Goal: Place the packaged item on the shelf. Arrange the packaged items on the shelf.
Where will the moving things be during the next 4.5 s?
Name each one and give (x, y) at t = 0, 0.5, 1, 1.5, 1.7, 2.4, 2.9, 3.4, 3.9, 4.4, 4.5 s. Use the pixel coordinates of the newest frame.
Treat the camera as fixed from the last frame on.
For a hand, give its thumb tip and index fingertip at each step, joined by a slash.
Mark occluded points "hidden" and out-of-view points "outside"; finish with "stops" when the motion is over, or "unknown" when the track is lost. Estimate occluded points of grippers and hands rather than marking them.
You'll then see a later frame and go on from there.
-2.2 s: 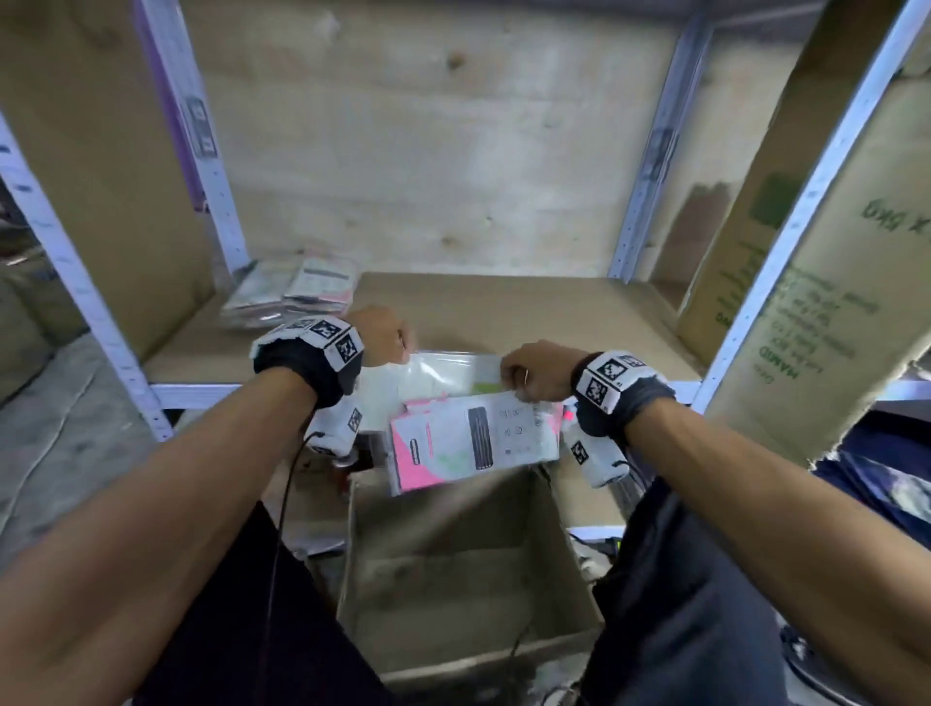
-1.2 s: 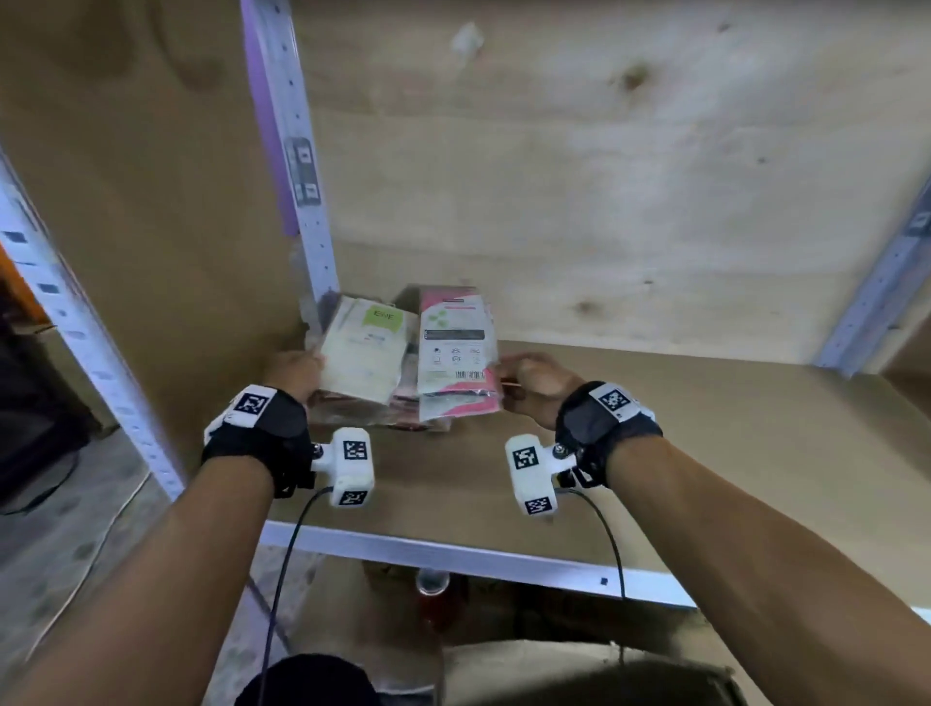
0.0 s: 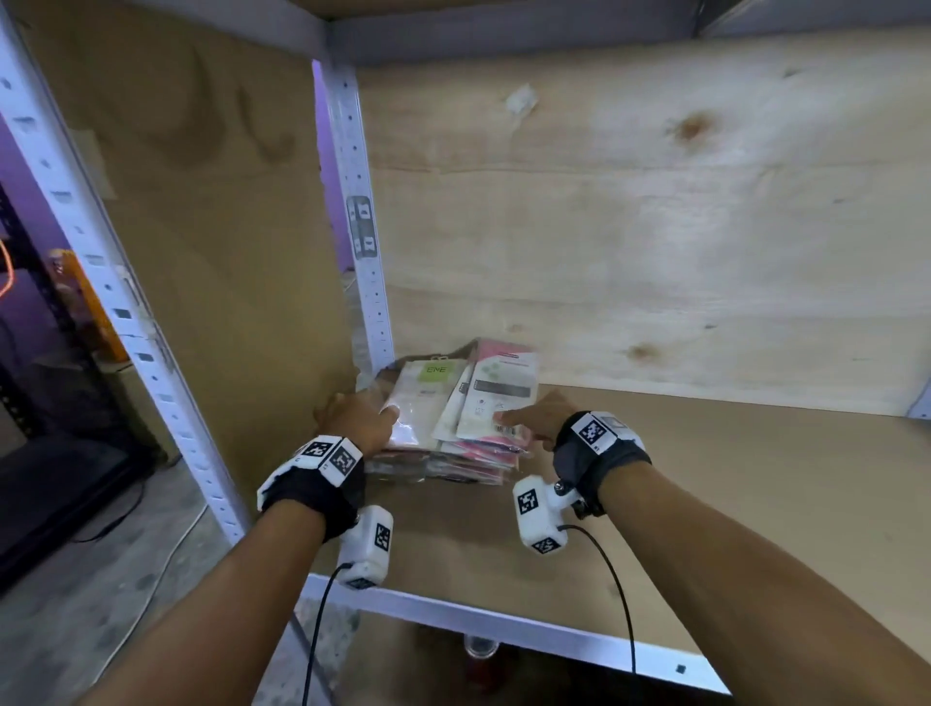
pink packet of black stockings: (498, 393) (594, 434) (672, 436) (770, 521) (767, 518) (708, 486) (715, 481) (730, 456) (739, 481) (863, 482) (882, 481)
left hand: (393, 408)/(381, 408) (568, 381)/(556, 402) (647, 413)/(654, 419) (702, 417)/(686, 411) (691, 400)/(677, 439) (643, 399)/(657, 427) (599, 383)/(621, 422) (740, 492)/(715, 481) (734, 534)/(708, 502) (872, 525)/(856, 511) (891, 524)/(878, 509)
right hand: (497, 421)/(514, 423) (632, 463)/(646, 436) (747, 531)/(750, 494) (835, 527)/(818, 511) (840, 523)/(845, 532) (781, 490)/(769, 491) (785, 479)/(774, 482) (777, 477)/(789, 476) (805, 525)/(801, 511) (924, 516)/(923, 500) outside

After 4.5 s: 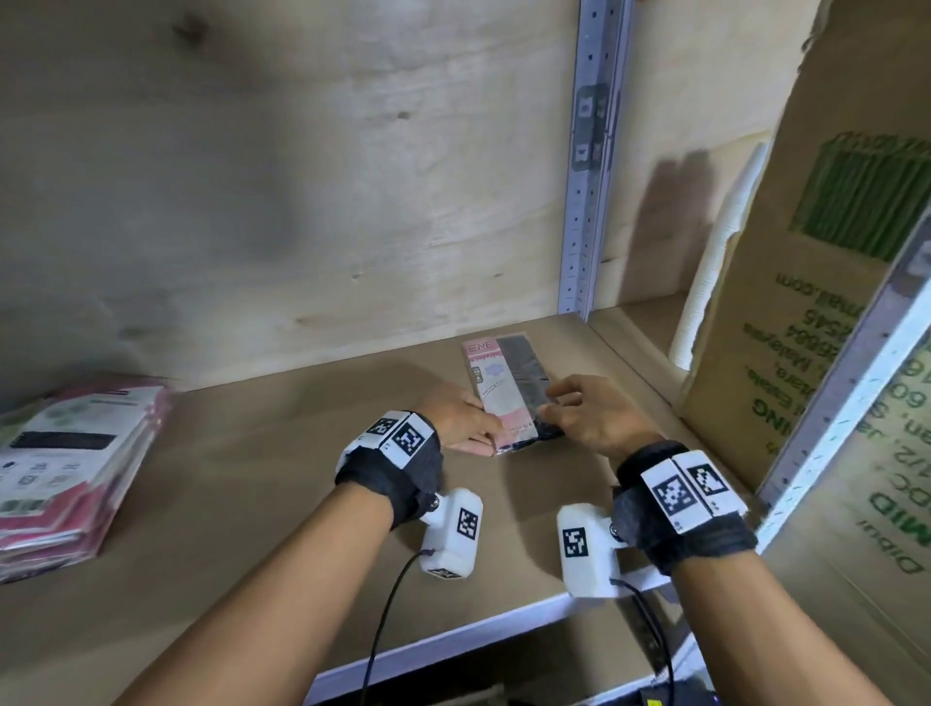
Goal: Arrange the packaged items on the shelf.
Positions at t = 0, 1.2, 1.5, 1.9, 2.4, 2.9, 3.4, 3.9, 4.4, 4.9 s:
pink packet of black stockings: (58, 451) (58, 451) (58, 451) (55, 465) (219, 437) (309, 441) (368, 478) (355, 497) (334, 483) (334, 480)
left hand: (503, 434)/(502, 421) (67, 426)/(76, 443) outside outside (111, 409)/(153, 425) (255, 427)/(258, 427) (242, 410)/(245, 408) (221, 414)/(210, 468) (217, 423)/(226, 429) (201, 418)/(220, 441)
right hand: (537, 408)/(546, 392) (282, 441)/(282, 440) (73, 453)/(100, 466) (49, 507)/(82, 501) (233, 459)/(253, 435) (333, 453)/(350, 430) (399, 463)/(391, 453) (395, 475)/(378, 467) (376, 470)/(360, 459) (378, 465)/(364, 455)

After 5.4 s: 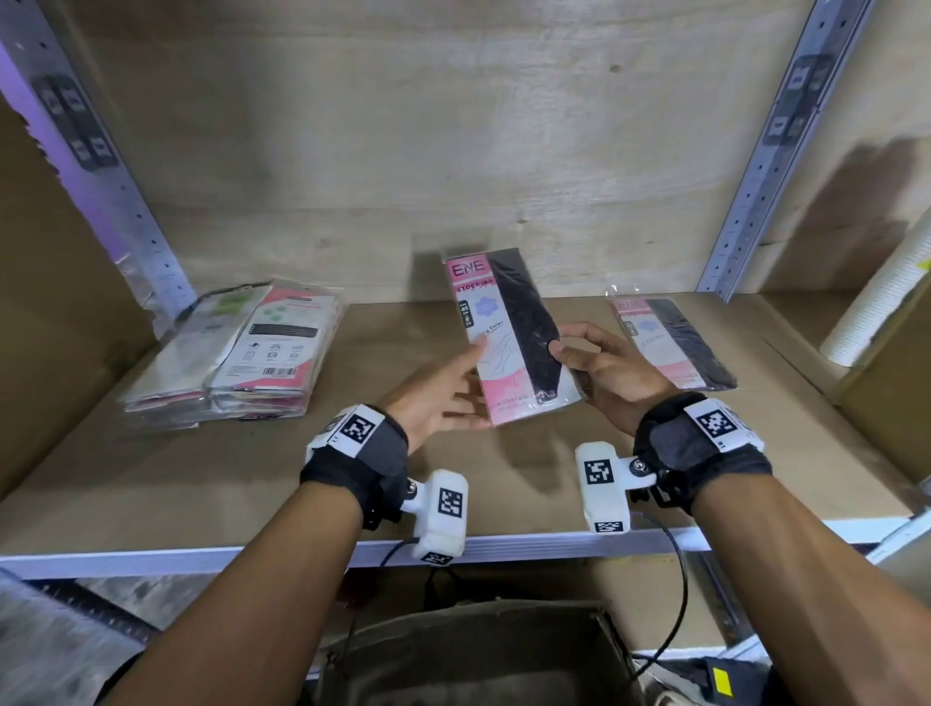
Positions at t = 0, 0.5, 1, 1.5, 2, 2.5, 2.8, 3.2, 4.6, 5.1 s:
pink packet of black stockings: (511, 335) (491, 347) (485, 351) (486, 345) (483, 360) (493, 357) (497, 364) (499, 383) (672, 340) (671, 338)
left hand: (488, 341)/(494, 373) (484, 401)/(486, 382) (483, 386)/(479, 384) (473, 389)/(485, 381) (496, 401)/(488, 396) (479, 401)/(486, 396) (491, 411)/(496, 400) (427, 323)/(413, 332) (675, 370)/(663, 355) (645, 340)/(603, 332)
right hand: (553, 351)/(550, 335) (520, 396)/(523, 360) (522, 395)/(510, 358) (525, 384)/(514, 358) (503, 393)/(512, 361) (522, 395)/(504, 369) (521, 405)/(514, 380) (553, 414)/(520, 382) (710, 367)/(721, 351) (733, 336)/(738, 323)

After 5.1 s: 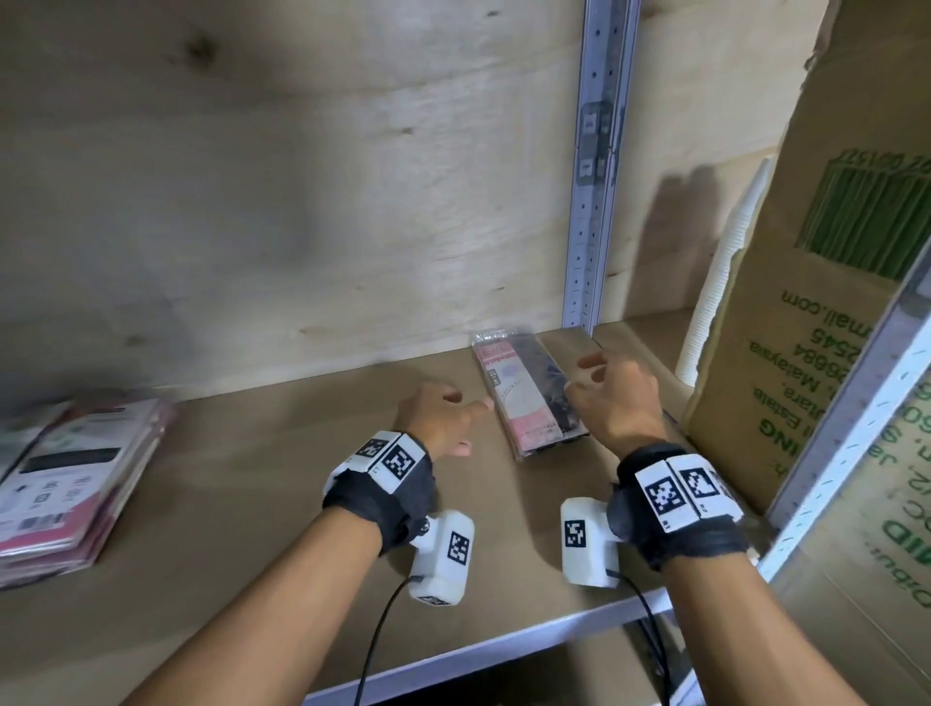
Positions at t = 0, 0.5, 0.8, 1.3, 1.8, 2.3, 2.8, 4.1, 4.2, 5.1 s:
pink packet of beige stockings: (64, 469) (64, 469) (64, 469) (85, 472) (221, 441) (341, 460) (377, 473) (299, 490) (297, 486) (301, 439)
left hand: (492, 400)/(458, 393) (172, 442)/(175, 438) outside/(7, 441) outside (80, 412)/(142, 431) (268, 441)/(287, 436) (251, 431)/(262, 426) (158, 429)/(156, 481) (155, 427)/(163, 479) (213, 429)/(247, 456)
right hand: (573, 384)/(579, 367) (378, 434)/(365, 435) (184, 451)/(182, 446) (56, 519)/(72, 498) (253, 497)/(231, 477) (375, 449)/(392, 430) (423, 468)/(411, 465) (339, 487)/(336, 489) (334, 488)/(336, 488) (337, 429)/(342, 473)

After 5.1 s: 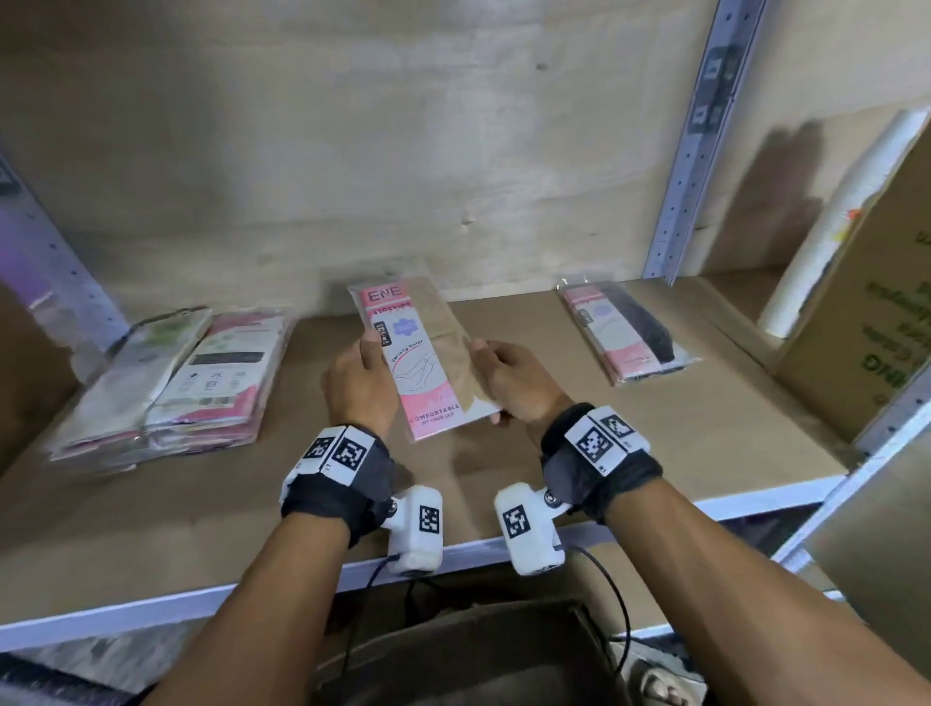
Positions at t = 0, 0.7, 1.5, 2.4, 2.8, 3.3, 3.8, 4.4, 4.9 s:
pink packet of beige stockings: (423, 352) (468, 351) (520, 362) (511, 333) stops
pink packet of black stockings: (221, 367) (221, 367) (221, 367) (221, 367) (221, 367) (218, 366) (304, 364) (411, 358) (469, 393)
left hand: (363, 331)/(383, 361) (457, 368)/(456, 366) (508, 373)/(500, 370) (469, 343)/(458, 340) (292, 337)/(292, 338) (120, 364)/(116, 376) (231, 336)/(233, 345) (363, 338)/(370, 338) (371, 326)/(370, 322)
right hand: (473, 339)/(469, 381) (508, 337)/(511, 358) (546, 359)/(551, 354) (552, 330)/(543, 329) (411, 374)/(406, 382) (210, 394)/(231, 396) (316, 377)/(316, 359) (455, 352)/(462, 337) (530, 380)/(517, 367)

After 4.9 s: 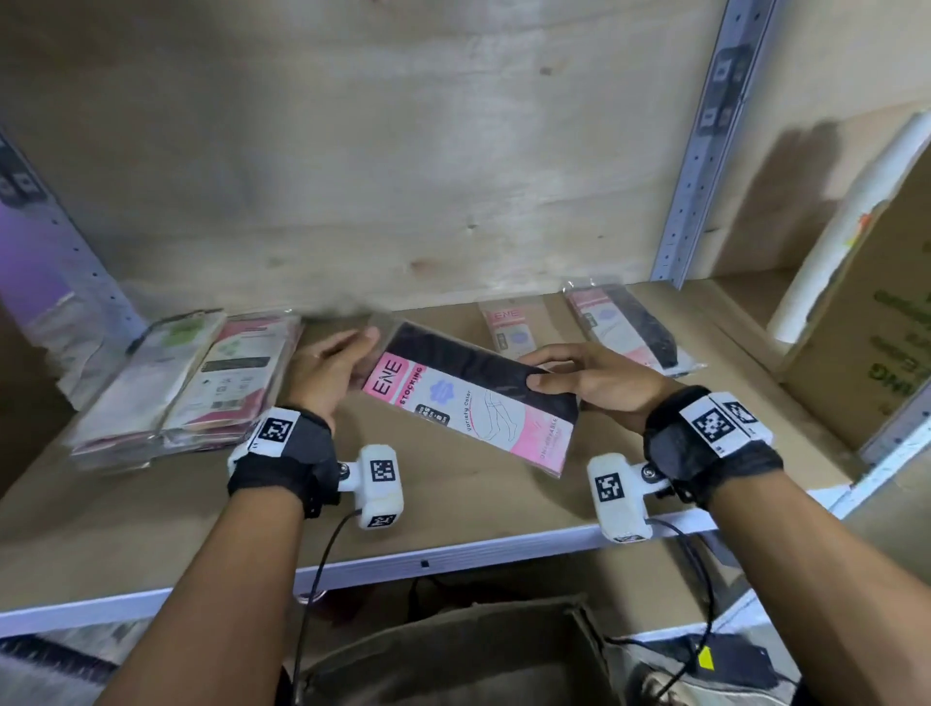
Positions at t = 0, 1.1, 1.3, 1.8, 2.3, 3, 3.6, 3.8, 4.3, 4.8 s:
pink packet of black stockings: (471, 396) (415, 410) (398, 411) (376, 407) (424, 351) (517, 301) (640, 321) (639, 324) (641, 323) (638, 298)
left hand: (374, 331)/(374, 327) (362, 362)/(347, 357) (320, 351)/(330, 357) (257, 327)/(290, 341) (413, 391)/(401, 386) (504, 360)/(497, 349) (634, 360)/(616, 354) (638, 362)/(611, 355) (634, 346)/(607, 343) (420, 350)/(415, 351)
right hand: (530, 385)/(518, 372) (474, 394)/(470, 404) (456, 395)/(455, 404) (442, 381)/(436, 397) (468, 359)/(472, 357) (558, 345)/(557, 341) (670, 343)/(686, 336) (668, 351)/(686, 342) (669, 344)/(689, 333) (562, 329)/(562, 326)

